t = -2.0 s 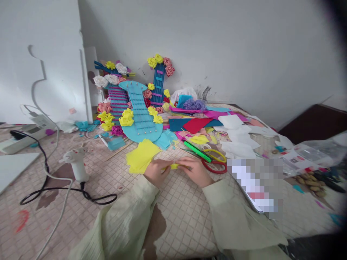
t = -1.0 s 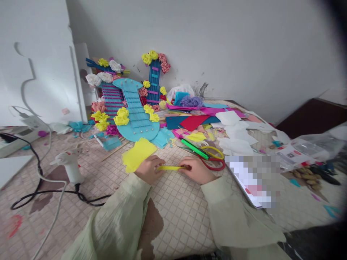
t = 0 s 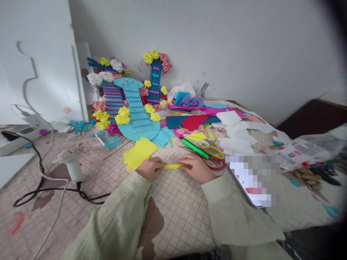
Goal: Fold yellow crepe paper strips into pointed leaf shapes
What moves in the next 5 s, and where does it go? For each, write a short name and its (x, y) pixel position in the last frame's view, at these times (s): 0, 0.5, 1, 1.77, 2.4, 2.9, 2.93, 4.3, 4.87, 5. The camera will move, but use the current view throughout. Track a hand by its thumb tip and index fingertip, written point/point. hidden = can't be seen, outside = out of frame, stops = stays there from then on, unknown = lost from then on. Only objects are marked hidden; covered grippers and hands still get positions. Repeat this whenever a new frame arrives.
folded yellow crepe paper petal: (173, 167) (173, 167) (172, 167) (171, 169) (173, 167) (172, 173) (172, 173) (170, 165) (176, 156) (176, 157)
left hand: (163, 167)/(168, 167) (163, 167)/(168, 167) (162, 166)/(167, 167) (169, 168)/(172, 167) (173, 165)/(173, 163) (172, 161)/(172, 164) (172, 161)/(172, 164) (167, 156)/(167, 158) (175, 165)/(173, 162) (175, 164)/(174, 163)
right hand: (180, 167)/(176, 164) (180, 167)/(177, 166) (180, 167)/(177, 165) (179, 162)/(177, 155) (175, 165)/(174, 167) (173, 172)/(173, 174) (172, 173)/(172, 175) (171, 174)/(172, 174) (176, 165)/(176, 165) (176, 166)/(175, 166)

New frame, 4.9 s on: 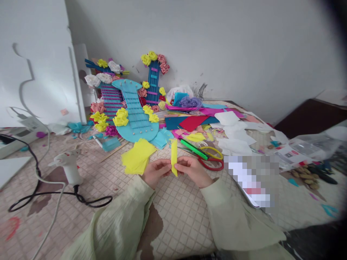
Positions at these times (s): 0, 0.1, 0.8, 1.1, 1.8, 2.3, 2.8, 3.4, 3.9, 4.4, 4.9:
folded yellow crepe paper petal: (174, 157) (174, 158) (171, 156) (170, 154) (168, 160) (169, 158) (168, 158) (166, 162) stops
yellow crepe paper rectangle: (139, 155) (139, 155) (139, 155) (139, 155) (139, 155) (139, 155) (139, 155) (141, 154) (141, 150) (143, 147) (166, 166)
green utility knife: (194, 149) (194, 149) (194, 149) (194, 149) (191, 148) (190, 146) (174, 153) (175, 154) (175, 155) (175, 154) (165, 148)
left hand: (173, 166)/(172, 164) (174, 166)/(172, 164) (161, 152)/(164, 150) (167, 156)/(165, 148) (165, 157)/(169, 155) (167, 157)/(169, 155) (167, 158)/(169, 157) (131, 152)/(130, 147) (127, 147)/(129, 146) (132, 146)/(133, 145) (157, 158)/(158, 158)
right hand: (175, 166)/(174, 166) (175, 167)/(174, 167) (175, 167)/(173, 161) (173, 163)/(171, 157) (195, 149)/(193, 147) (195, 151)/(195, 144) (181, 158)/(177, 149) (186, 154)/(182, 147) (187, 154)/(183, 149) (185, 156)/(181, 152) (179, 159)/(176, 162)

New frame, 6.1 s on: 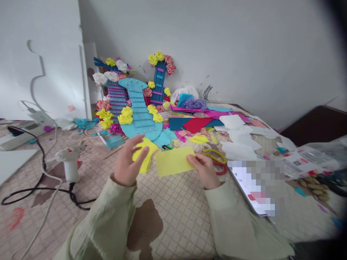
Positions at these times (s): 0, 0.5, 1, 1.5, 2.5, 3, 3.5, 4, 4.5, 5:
yellow crepe paper rectangle: (175, 161) (171, 159) (172, 158) (176, 172) (178, 182) (179, 180) (180, 176) stops
left hand: (148, 148)/(144, 137) (163, 158)/(156, 147) (162, 158)/(161, 151) (174, 177)/(174, 174) (180, 179)/(177, 188) (180, 180)/(181, 186) (181, 180)/(182, 187) (179, 180)/(179, 185) (180, 179)/(181, 187) (181, 180)/(180, 188)
right hand: (189, 157)/(186, 159) (191, 155)/(187, 146) (185, 164)/(180, 163) (185, 163)/(184, 155) (181, 164)/(180, 156) (182, 163)/(181, 156) (185, 160)/(185, 153) stops

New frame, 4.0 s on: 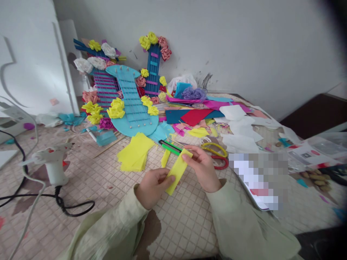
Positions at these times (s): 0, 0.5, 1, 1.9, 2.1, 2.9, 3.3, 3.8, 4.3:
yellow crepe paper rectangle: (179, 172) (178, 172) (179, 172) (178, 174) (179, 174) (177, 177) (177, 177) (178, 180) (179, 180)
left hand: (178, 178)/(177, 183) (178, 178)/(179, 185) (179, 178)/(179, 187) (178, 180)/(177, 166) (180, 182)/(176, 161) (176, 182)/(179, 174) (174, 183)/(180, 170) (176, 187)/(181, 162) (177, 187)/(178, 158)

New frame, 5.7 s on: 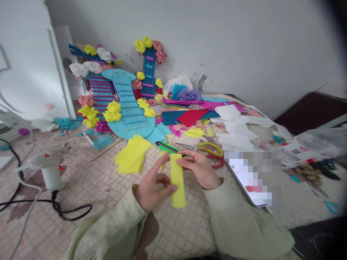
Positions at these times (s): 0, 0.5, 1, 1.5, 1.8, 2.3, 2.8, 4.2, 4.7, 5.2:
yellow crepe paper rectangle: (177, 180) (172, 181) (173, 183) (172, 181) (170, 179) (169, 179) (167, 176) (167, 165) stops
left hand: (175, 185)/(168, 153) (173, 174)/(172, 175) (174, 176)/(174, 177) (172, 175)/(172, 176) (170, 172)/(170, 173) (169, 171)/(169, 172) (167, 169)/(167, 169) (169, 171)/(167, 173) stops
right hand: (178, 161)/(177, 153) (175, 164)/(174, 156) (177, 161)/(177, 154) (176, 161)/(176, 155) (174, 166)/(173, 159) (172, 167)/(171, 161) (170, 171)/(168, 163) (171, 172)/(169, 169) (170, 172)/(168, 174) (168, 176)/(169, 179)

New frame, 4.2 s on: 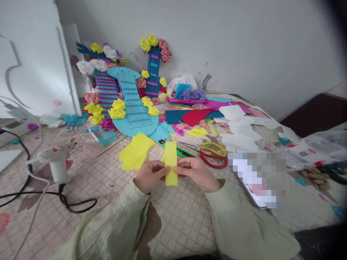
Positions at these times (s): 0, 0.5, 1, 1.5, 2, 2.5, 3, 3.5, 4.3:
yellow crepe paper rectangle: (171, 163) (170, 162) (169, 161) (163, 172) (159, 175) (158, 173) stops
left hand: (173, 169)/(170, 171) (171, 167)/(169, 169) (171, 167)/(168, 169) (171, 165)/(169, 171) (158, 152)/(159, 153) (152, 150)/(155, 151) (150, 150)/(152, 151) (148, 148)/(152, 150) (147, 148)/(151, 149)
right hand: (174, 169)/(173, 167) (173, 170)/(172, 172) (172, 174)/(172, 177) (168, 184)/(168, 186) (167, 186)/(167, 190) (170, 183)/(169, 190) (170, 185)/(169, 192) (170, 183)/(169, 191) (170, 187)/(173, 196)

